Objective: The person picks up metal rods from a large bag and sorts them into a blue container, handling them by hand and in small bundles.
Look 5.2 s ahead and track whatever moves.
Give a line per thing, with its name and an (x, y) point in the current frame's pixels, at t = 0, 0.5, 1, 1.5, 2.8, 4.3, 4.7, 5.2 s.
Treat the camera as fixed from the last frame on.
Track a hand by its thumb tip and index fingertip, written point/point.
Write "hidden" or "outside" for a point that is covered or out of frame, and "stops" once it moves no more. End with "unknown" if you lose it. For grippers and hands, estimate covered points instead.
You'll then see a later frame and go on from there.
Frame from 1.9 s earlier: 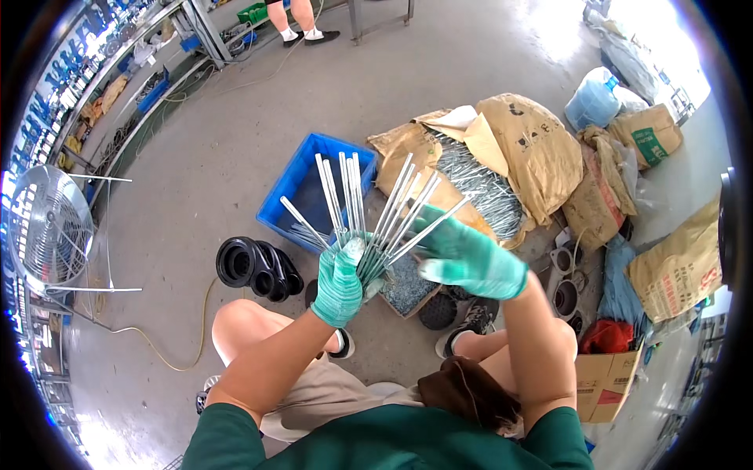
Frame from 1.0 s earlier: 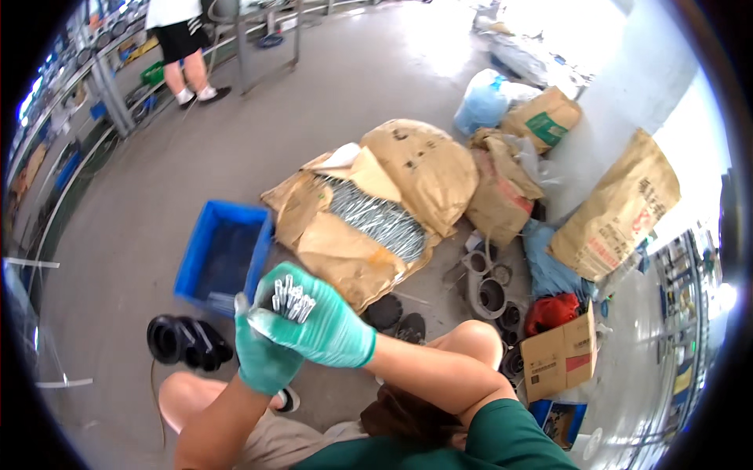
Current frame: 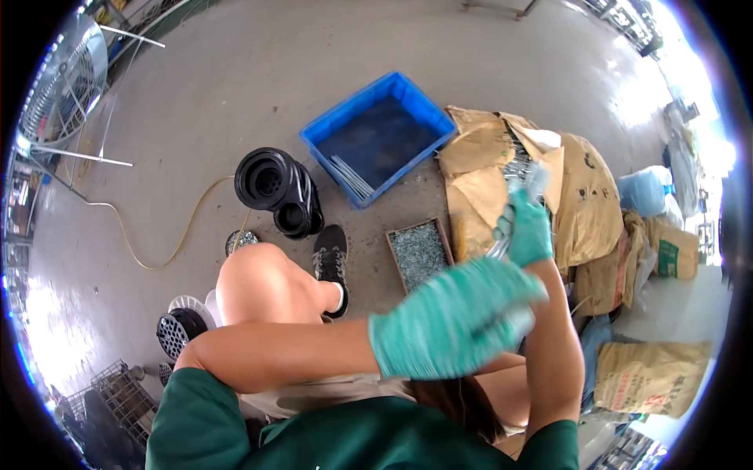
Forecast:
bundle of metal rods: (520, 211) (357, 153) (345, 178) (350, 168) stops
bundle of metal rods: hidden hidden hidden hidden hidden (572, 219) (566, 246) (500, 238)
left hand: (510, 318)/(537, 292) (373, 152)/(386, 157) (244, 114)/(314, 177) (480, 250)/(475, 215) (468, 294)/(470, 273) (476, 334)/(475, 310) (538, 285)/(531, 250) (530, 216)/(520, 243)
right hand: (516, 182)/(515, 201) (356, 162)/(362, 156) (362, 177)/(361, 173) (351, 177)/(353, 169) (514, 214)/(511, 208) (566, 226)/(567, 238) (566, 263)/(545, 273) (506, 305)/(480, 321)

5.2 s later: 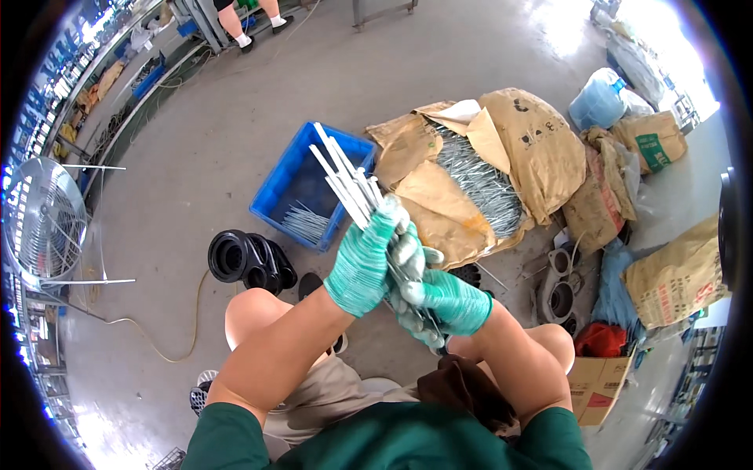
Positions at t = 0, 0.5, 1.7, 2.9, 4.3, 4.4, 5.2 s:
bundle of metal rods: (376, 229) (401, 226) (436, 276) (440, 272) (394, 255) (420, 281) (459, 267)
left hand: (391, 198)/(401, 225) (443, 235)/(438, 224) (438, 290)/(447, 284) (439, 294)/(443, 298) (404, 230)/(412, 248) (443, 285)/(439, 295) (399, 234)/(426, 246)
right hand: (410, 285)/(407, 308) (458, 228)/(422, 236) (538, 200)/(510, 200) (481, 222)/(464, 217) (442, 267)/(432, 242) (437, 265)/(414, 265) (453, 249)/(454, 238)

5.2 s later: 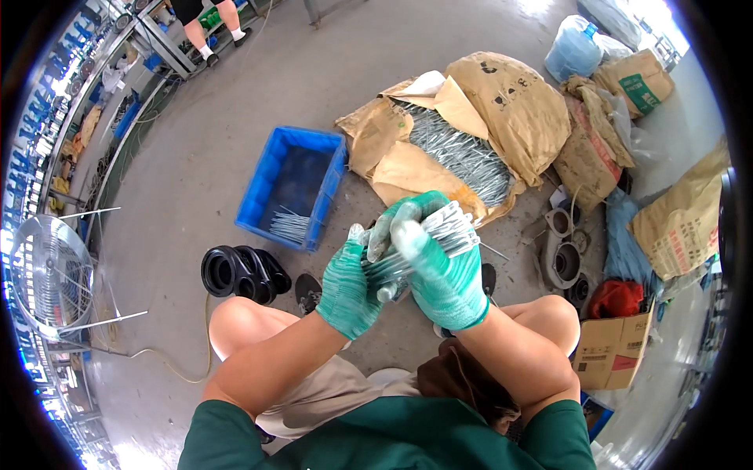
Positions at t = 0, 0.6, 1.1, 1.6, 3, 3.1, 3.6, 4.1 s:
bundle of metal rods: (418, 249) (385, 243) (273, 206) (282, 205) (341, 258) (342, 259) (348, 272) (352, 266)
handful of small metal washers: hidden hidden hidden (407, 271) (445, 249) (447, 251) (440, 232) (447, 250)
left hand: (356, 224)/(387, 232) (389, 287)/(405, 273) (279, 203)/(301, 205) (288, 221)/(306, 223) (352, 283)/(351, 280) (354, 286)/(352, 281) (358, 298)/(359, 292) (354, 293)/(360, 270)
right hand: (390, 233)/(395, 221) (402, 163)/(358, 167) (399, 282)/(396, 271) (399, 265)/(398, 264) (430, 212)/(415, 213) (431, 213)/(418, 215) (422, 234)/(414, 237) (431, 212)/(412, 212)

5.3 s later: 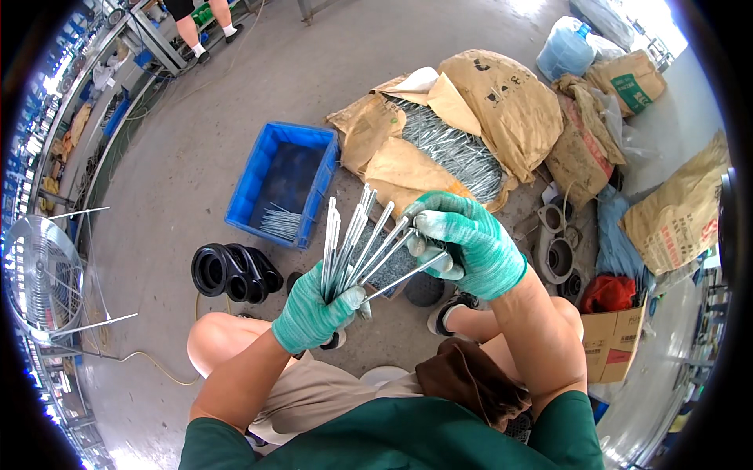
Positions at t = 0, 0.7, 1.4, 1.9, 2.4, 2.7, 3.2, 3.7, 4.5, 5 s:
bundle of metal rods: (349, 263) (351, 261) (351, 258) (362, 272) (359, 273) (361, 273) (368, 278) (369, 279) (365, 285) (364, 288)
handful of small metal washers: (445, 247) (443, 241) (442, 235) (445, 233) (447, 231) (449, 229) (449, 235) (448, 243) (449, 241) (455, 248)
left hand: (364, 290)/(363, 284) (365, 286)/(364, 283) (365, 287)/(365, 284) (367, 299)/(371, 297) (368, 301)/(369, 297) (371, 299)/(369, 293) (375, 305)/(373, 290) (374, 304)/(372, 291) (370, 304)/(368, 305) (373, 309)/(367, 311)
right hand: (427, 215)/(407, 216) (422, 208)/(408, 202) (428, 199)/(413, 196) (432, 211)/(412, 203) (425, 213)/(407, 214) (432, 204)/(418, 208) (442, 203)/(428, 202) (436, 215)/(420, 213) stops

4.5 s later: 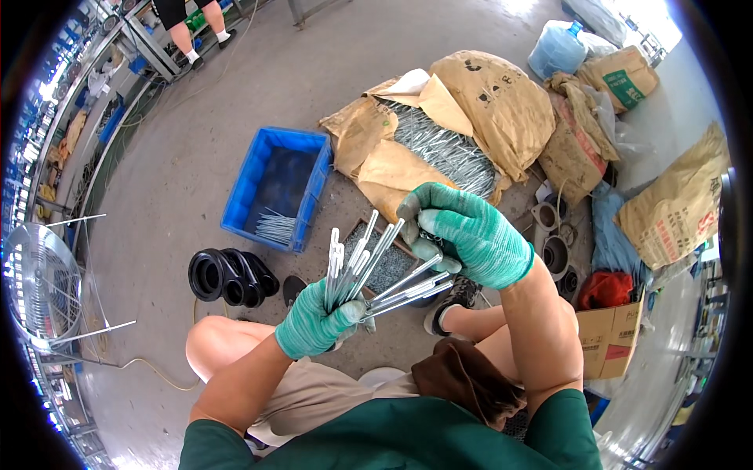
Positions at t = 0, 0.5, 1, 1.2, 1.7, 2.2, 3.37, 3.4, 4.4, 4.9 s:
bundle of metal rods: (358, 287) (357, 290) (357, 290) (356, 288) (356, 290) (355, 288) (370, 304) (370, 303) (364, 306) (375, 296)
left hand: (363, 305)/(361, 306) (366, 310)/(360, 312) (366, 311)/(362, 312) (359, 307)/(364, 308) (358, 307)/(364, 313) (357, 305)/(359, 307) (367, 319)/(368, 320) (367, 320)/(369, 321) (353, 322)/(363, 319) (364, 305)/(375, 301)
right hand: (428, 213)/(409, 216) (424, 213)/(408, 212) (422, 212)/(404, 211) (425, 215)/(405, 210) (415, 220)/(398, 216) (424, 209)/(401, 214) (414, 218)/(389, 227) (413, 220)/(388, 228) (406, 198)/(385, 200) (420, 232)/(404, 226)

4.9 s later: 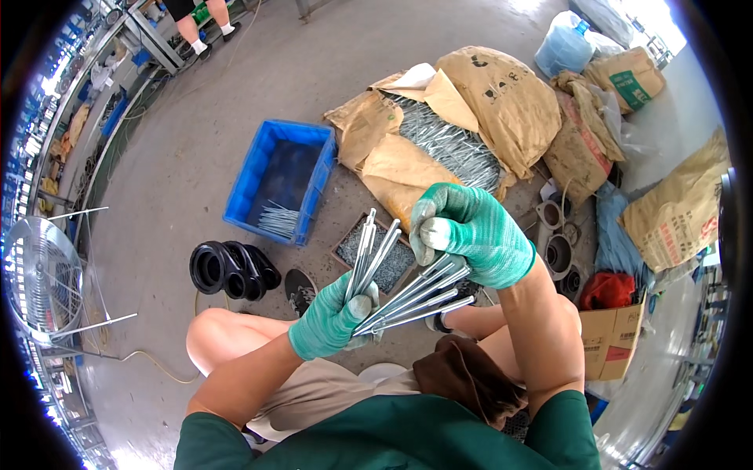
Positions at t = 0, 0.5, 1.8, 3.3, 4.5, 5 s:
right hand: (425, 227)/(409, 220) (413, 213)/(395, 204) (415, 234)/(392, 216) (417, 213)/(407, 219) (411, 230)/(393, 233) (424, 215)/(401, 229)

